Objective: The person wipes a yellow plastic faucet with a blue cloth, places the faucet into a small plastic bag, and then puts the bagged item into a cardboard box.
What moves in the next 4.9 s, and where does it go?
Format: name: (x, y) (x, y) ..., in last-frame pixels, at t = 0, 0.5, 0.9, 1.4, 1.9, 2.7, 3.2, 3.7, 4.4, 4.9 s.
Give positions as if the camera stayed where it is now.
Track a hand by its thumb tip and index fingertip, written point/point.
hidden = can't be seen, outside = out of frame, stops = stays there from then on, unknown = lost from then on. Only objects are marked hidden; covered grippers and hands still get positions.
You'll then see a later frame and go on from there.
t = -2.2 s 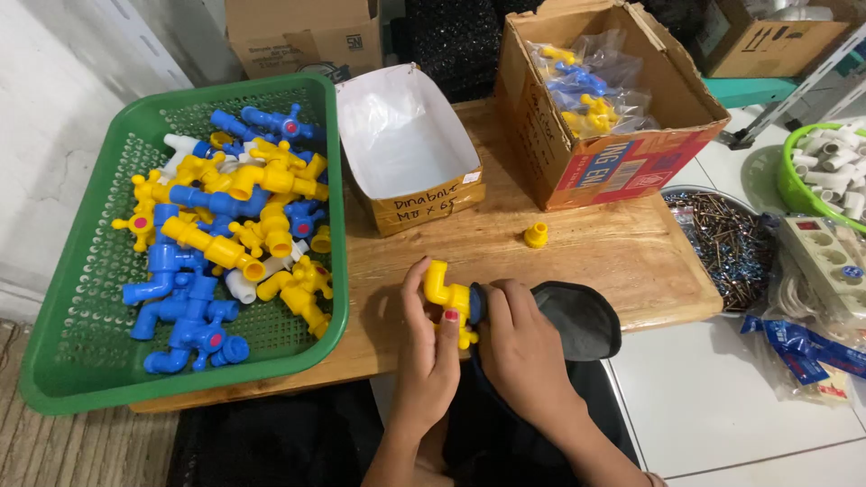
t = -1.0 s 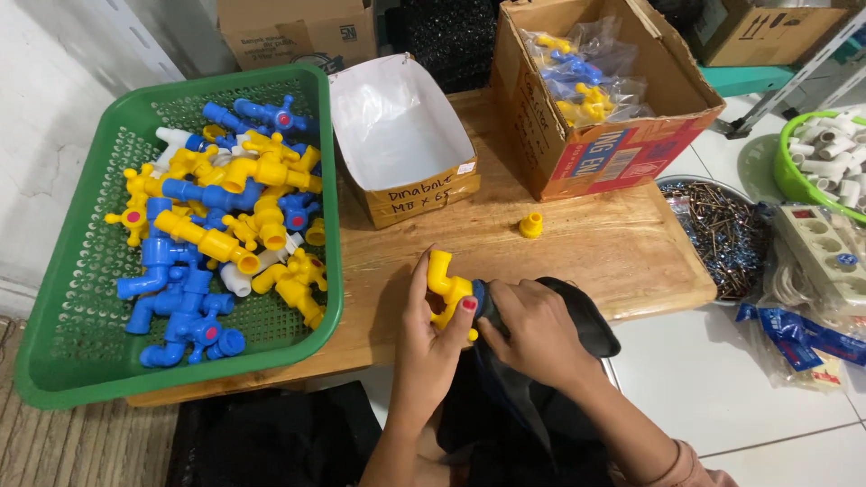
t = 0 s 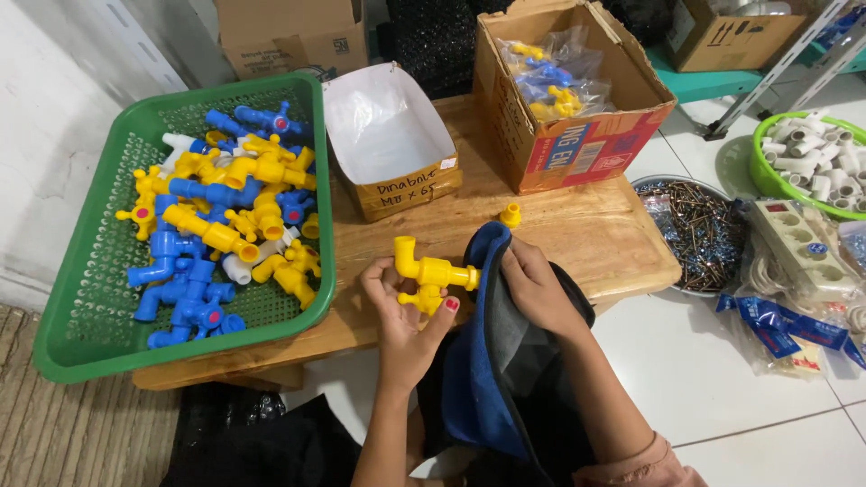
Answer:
blue and grey cloth: (498, 341) (495, 343) (487, 345) (493, 344) (490, 339) (480, 327) stops
left hand: (457, 299)/(395, 260) (443, 280)/(404, 236) (418, 265)/(406, 237) (421, 269)/(423, 241) (431, 281)/(408, 247) (411, 278)/(423, 271) (404, 281)/(423, 250) (395, 279)/(407, 259) (421, 285)/(427, 264) (425, 285)/(425, 259)
right hand: (510, 245)/(479, 255) (499, 246)/(472, 257) (490, 252)/(475, 265) (492, 253)/(477, 273) (498, 250)/(471, 260) (475, 252)/(451, 250) (455, 265)/(440, 253) (482, 271)/(460, 246) (442, 269)/(449, 279) (439, 269)/(446, 279)

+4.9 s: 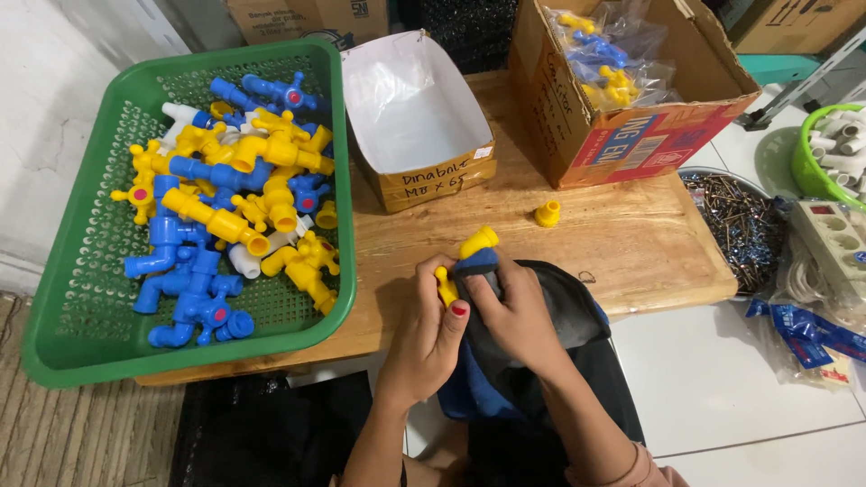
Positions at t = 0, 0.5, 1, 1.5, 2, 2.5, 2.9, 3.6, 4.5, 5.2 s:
yellow plastic faucet: (460, 271) (469, 274) (467, 274) (463, 271) (460, 274) (464, 275) (468, 284) (469, 310) (467, 336) (467, 339)
left hand: (460, 303)/(457, 267) (463, 307)/(462, 268) (449, 306)/(458, 266) (450, 302)/(456, 265) (446, 299)/(458, 256) (454, 299)/(459, 256) (444, 306)/(462, 268) (442, 328)/(456, 273) (456, 302)/(468, 308) (448, 293)/(472, 314)
right hand: (470, 275)/(475, 286) (484, 300)/(475, 284) (483, 289)/(470, 270) (489, 266)/(468, 271) (469, 298)/(461, 262) (494, 267)/(472, 282) (486, 301)/(476, 278) (483, 338)/(474, 293) (487, 348)/(477, 322) (475, 342)/(480, 318)

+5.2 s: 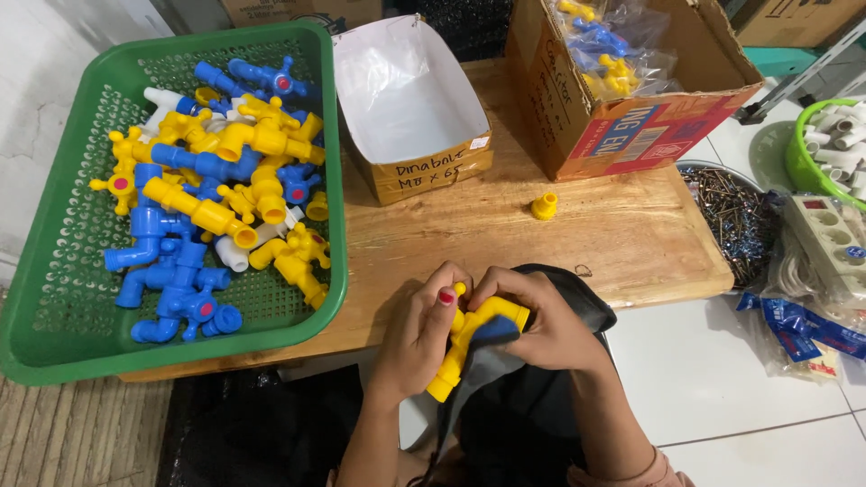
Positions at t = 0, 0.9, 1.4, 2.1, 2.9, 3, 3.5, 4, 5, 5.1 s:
yellow plastic faucet: (463, 335) (462, 323) (471, 289) (474, 278) (479, 286) (482, 284) (482, 290) (476, 295) (477, 282) (477, 283)
blue and grey cloth: (501, 346) (497, 348) (507, 324) (502, 320) (496, 332) (497, 330) (499, 335) (505, 340) (504, 332) (505, 331)
left hand: (444, 288)/(468, 309) (423, 285)/(462, 279) (490, 322)/(485, 268) (454, 307)/(481, 260) (453, 300)/(489, 268) (460, 302)/(494, 270) (450, 296)/(493, 271) (437, 291)/(491, 293) (449, 296)/(483, 280) (447, 297)/(480, 281)
right hand: (471, 338)/(476, 313) (471, 327)/(469, 296) (504, 264)/(490, 272) (507, 273)/(497, 256) (482, 305)/(497, 273) (484, 301)/(505, 275) (475, 314)/(506, 286) (496, 317)/(501, 290) (465, 315)/(493, 276) (469, 318)/(498, 270)

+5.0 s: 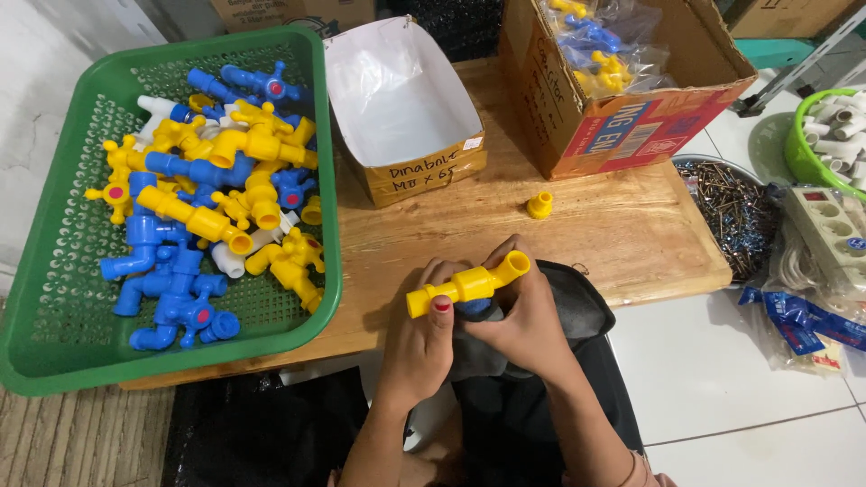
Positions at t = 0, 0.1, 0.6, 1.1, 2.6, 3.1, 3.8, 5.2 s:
blue and grey cloth: (501, 333) (501, 332) (502, 331) (499, 338) (510, 334) (510, 327) (493, 341) (502, 351)
left hand: (442, 299)/(478, 282) (439, 300)/(475, 283) (440, 307)/(477, 285) (436, 309)/(449, 271) (464, 299)/(471, 294) (455, 293)/(468, 292) (451, 291)/(459, 309) (467, 297)/(468, 286)
right hand: (461, 316)/(488, 277) (466, 320)/(493, 272) (458, 308)/(489, 271) (483, 302)/(476, 285) (506, 307)/(491, 309) (522, 287)/(566, 279) (511, 309)/(508, 284) (513, 269)/(510, 298)

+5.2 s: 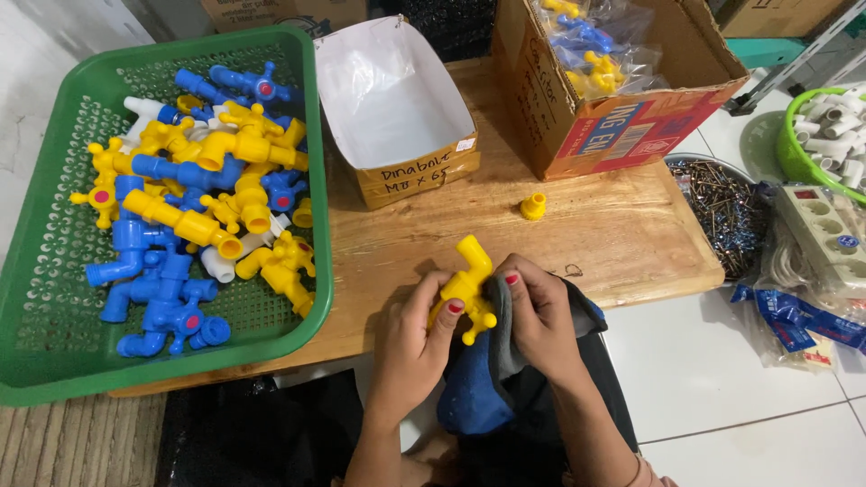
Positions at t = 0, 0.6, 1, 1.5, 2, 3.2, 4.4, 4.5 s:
yellow plastic faucet: (464, 289) (442, 278) (454, 283) (447, 280) (453, 286) (447, 317) (482, 294) (476, 284)
blue and grey cloth: (495, 354) (488, 344) (490, 347) (491, 337) (489, 365) (484, 366) (509, 346) (519, 347)
left hand: (459, 301)/(461, 289) (425, 289)/(445, 280) (436, 297)/(455, 287) (428, 294)/(449, 283) (444, 306)/(452, 283) (455, 342)/(465, 300) (474, 323)/(484, 273) (462, 321)/(461, 264)
right hand: (506, 271)/(504, 301) (481, 306)/(470, 282) (495, 308)/(486, 325) (478, 312)/(471, 312) (508, 295)/(499, 319) (505, 309)/(504, 330) (583, 271)/(560, 261) (582, 264)/(566, 256)

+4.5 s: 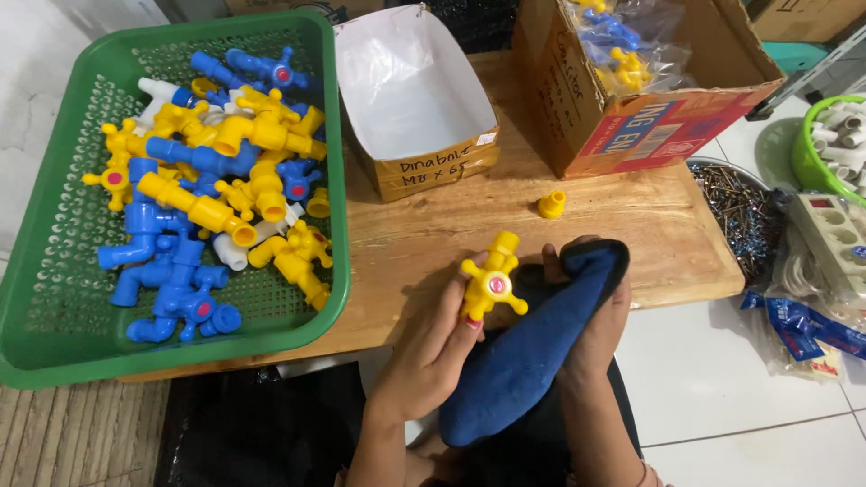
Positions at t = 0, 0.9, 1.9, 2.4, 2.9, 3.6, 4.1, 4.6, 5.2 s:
yellow plastic faucet: (490, 281) (468, 280) (468, 278) (477, 267) (482, 270) (485, 274) (482, 276) (477, 282) (477, 290)
blue and grey cloth: (530, 346) (513, 341) (515, 323) (514, 317) (512, 325) (512, 338) (509, 335) (511, 336) (515, 349)
left hand: (476, 319)/(475, 260) (463, 328)/(460, 248) (467, 339)/(449, 250) (477, 329)/(464, 252) (473, 345)/(471, 259) (476, 342)/(472, 253) (468, 344)/(469, 255) (465, 344)/(462, 254) (470, 331)/(459, 260)
right hand: (599, 263)/(581, 255) (511, 294)/(502, 311) (507, 305)/(499, 263) (502, 295)/(496, 222) (496, 317)/(488, 286) (506, 295)/(492, 297) (498, 326)/(488, 295) (500, 333)/(480, 292) (530, 287)/(480, 265)

